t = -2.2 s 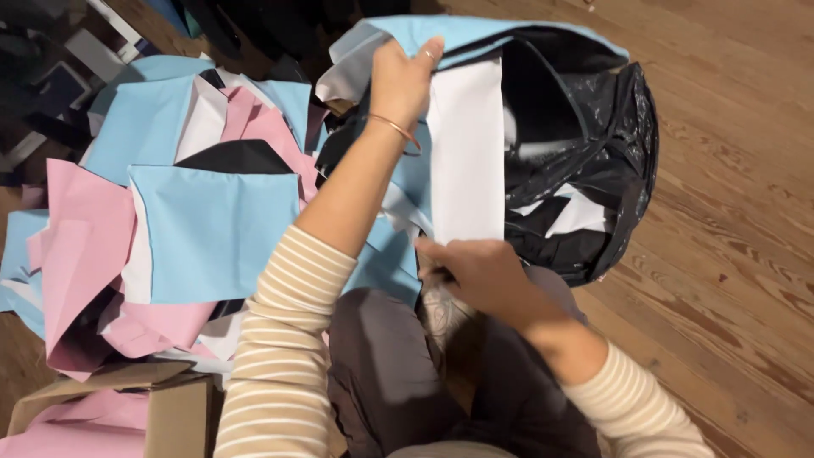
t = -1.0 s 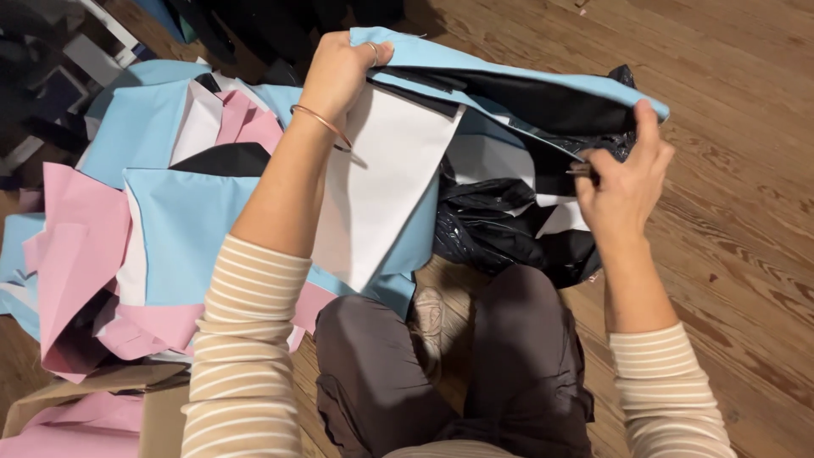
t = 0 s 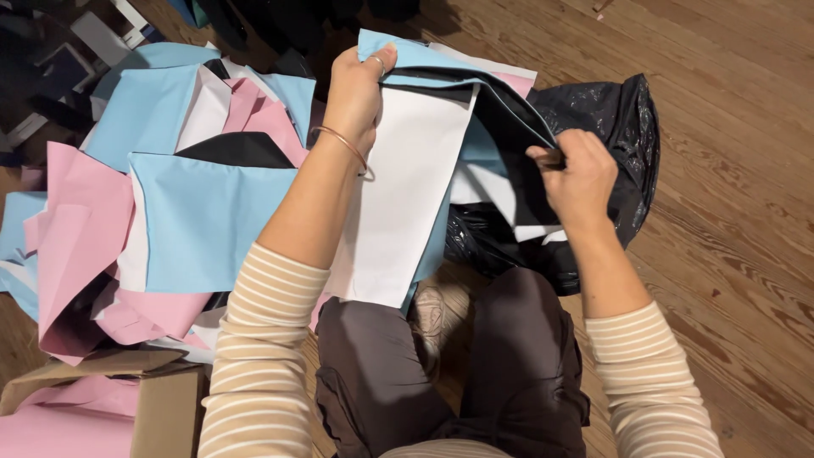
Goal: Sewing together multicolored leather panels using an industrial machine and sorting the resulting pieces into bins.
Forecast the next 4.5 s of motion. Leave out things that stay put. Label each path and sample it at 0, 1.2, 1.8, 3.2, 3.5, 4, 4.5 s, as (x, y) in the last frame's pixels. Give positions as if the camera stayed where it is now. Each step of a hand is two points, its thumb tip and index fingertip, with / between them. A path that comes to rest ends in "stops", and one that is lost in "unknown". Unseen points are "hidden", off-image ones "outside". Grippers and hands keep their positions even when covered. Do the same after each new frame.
stack of blue, white and black leather panels: (426, 134) (306, 83) (405, 176) (400, 166) (408, 179) (413, 171) (400, 180)
black plastic bag: (591, 165) (534, 179) (559, 182) (544, 129) stops
blue thread snips: (551, 158) hidden (540, 175) hidden hidden hidden hidden
blue and white leather panel: hidden hidden hidden hidden (632, 203) (605, 212) (696, 207)
black, white and blue leather panel: (561, 230) (561, 230) (561, 230) (547, 207) (660, 213) (602, 192) (602, 192)
left hand: (392, 47)/(399, 53) (278, 24)/(272, 28) (369, 226)/(360, 218) (363, 213)/(357, 208) (360, 208)/(353, 201) (376, 196)/(368, 190) (360, 203)/(356, 196)
right hand: (536, 146)/(557, 146) (589, 269)/(596, 266) (530, 182)/(523, 167) (548, 187)/(544, 182) (714, 245)/(710, 239) (593, 256)/(619, 250) (750, 242)/(764, 226)

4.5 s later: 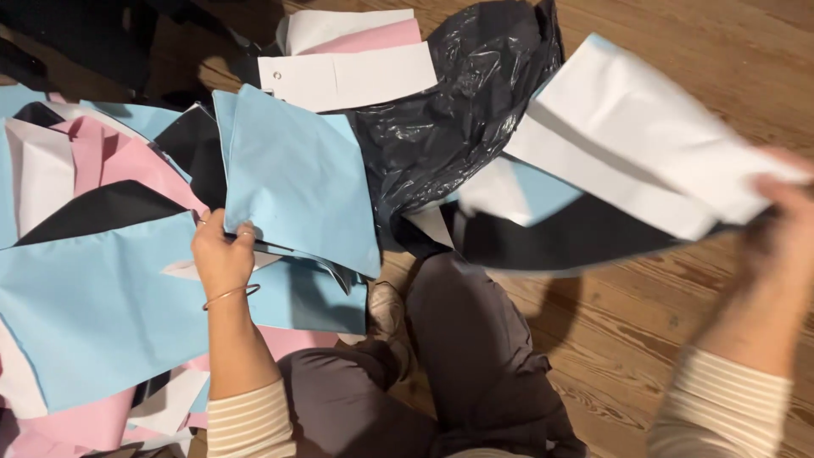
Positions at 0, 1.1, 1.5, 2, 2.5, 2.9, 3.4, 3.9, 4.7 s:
stack of blue, white and black leather panels: (293, 181) (314, 291) (312, 210) (282, 202) (284, 193) (313, 224) (304, 223) (339, 159) (98, 234)
blue thread snips: hidden outside (359, 169) (358, 142) (351, 172) (343, 204) (351, 219) (393, 229) hidden
blue and white leather panel: (642, 140) (322, 145) (394, 109) (408, 88) (425, 64) (338, 111) (357, 133) (358, 144) hidden
left hand: (248, 225)/(240, 217) (268, 251)/(261, 232) (286, 218)/(281, 201) (240, 240)/(236, 225) (243, 233)/(243, 219) (278, 208)/(275, 185) (261, 196)/(276, 187) (275, 192)/(264, 183) (37, 357)/(12, 337)
right hand: (708, 184)/(721, 160) outside (362, 186)/(359, 156) (366, 140)/(360, 132) (372, 61)/(364, 40) (357, 192)/(303, 169) (356, 213)/(304, 194) (378, 222)/(356, 201) (587, 193)/(609, 190)

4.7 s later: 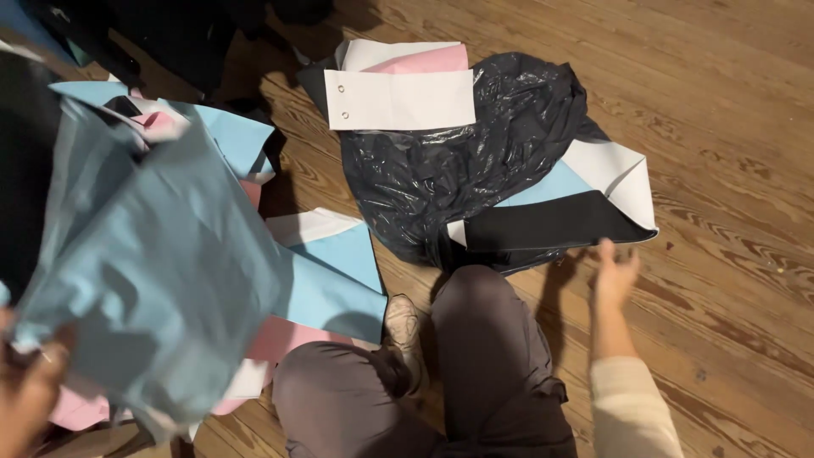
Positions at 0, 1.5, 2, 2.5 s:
stack of blue, white and black leather panels: (146, 261) (269, 282) (270, 275) (310, 285)
blue thread snips: hidden (480, 330) (481, 330) (439, 210)
left hand: (77, 372)/(59, 352) (317, 349)/(312, 343) (320, 351)/(315, 345) (276, 263)/(274, 240)
right hand: (598, 243)/(620, 241) (473, 329)/(489, 328) (474, 329)/(490, 331) (441, 226)/(423, 204)

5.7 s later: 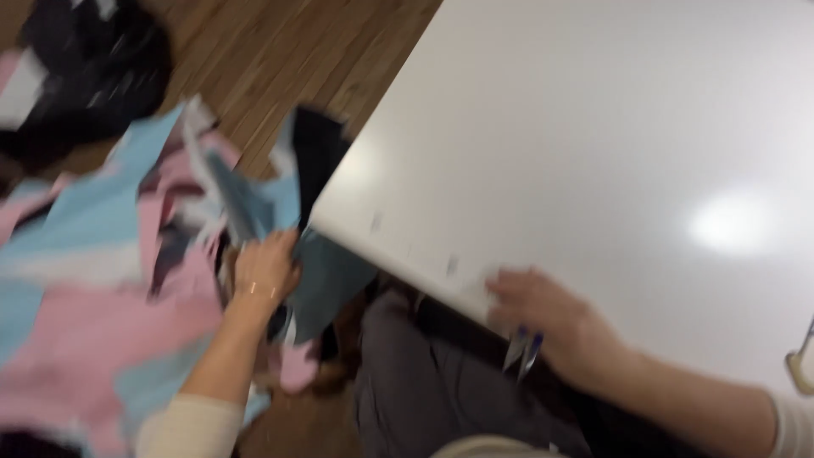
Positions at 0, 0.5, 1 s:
stack of blue, white and black leather panels: (299, 223) (347, 313) (321, 222)
blue thread snips: (523, 350) (573, 172) (579, 210)
left hand: (296, 257)/(293, 236) (295, 302)/(294, 287) (298, 177)/(300, 168)
right hand: (524, 318)/(500, 303) (552, 174)/(553, 207) (554, 221)/(545, 233)

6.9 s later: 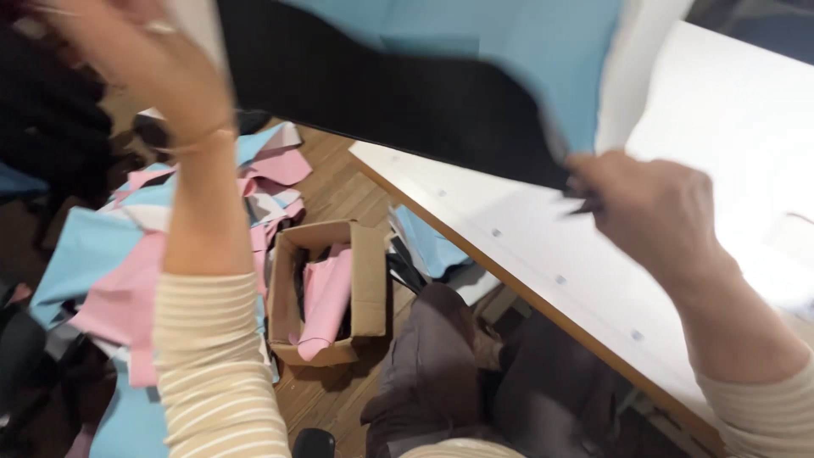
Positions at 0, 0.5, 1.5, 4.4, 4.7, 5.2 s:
blue thread snips: (585, 204) (696, 348) hidden hidden hidden hidden
blue, black and white leather panel with pocket: (439, 70) (551, 135) (552, 166) (452, 141) (509, 99) (676, 135)
pink leather sheet: (326, 299) (326, 299) (326, 299) (289, 277) (146, 120) (535, 92)
right hand: (577, 180)/(582, 161) (694, 334)/(685, 299) (551, 183)/(511, 178) (480, 162)/(465, 144) (540, 151)/(515, 126) (621, 208)/(605, 192)

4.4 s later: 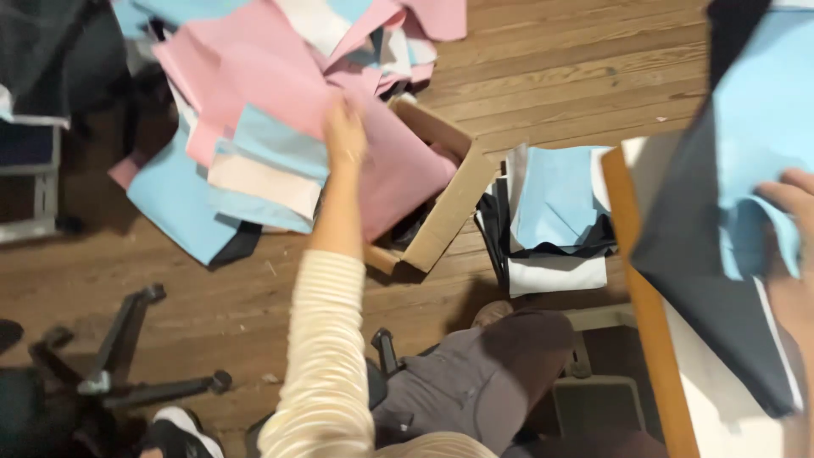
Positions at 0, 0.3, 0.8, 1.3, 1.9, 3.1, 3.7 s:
blue, black and white leather panel with pocket: (750, 178) outside outside hidden hidden outside outside
pink leather sheet: (394, 172) outside outside outside outside outside outside
left hand: (356, 100)/(346, 93) (802, 66)/(793, 21) outside outside/(776, 451) (782, 259)/(809, 170) (713, 186)/(695, 192) outside
right hand: (764, 231)/(770, 196) outside outside unknown

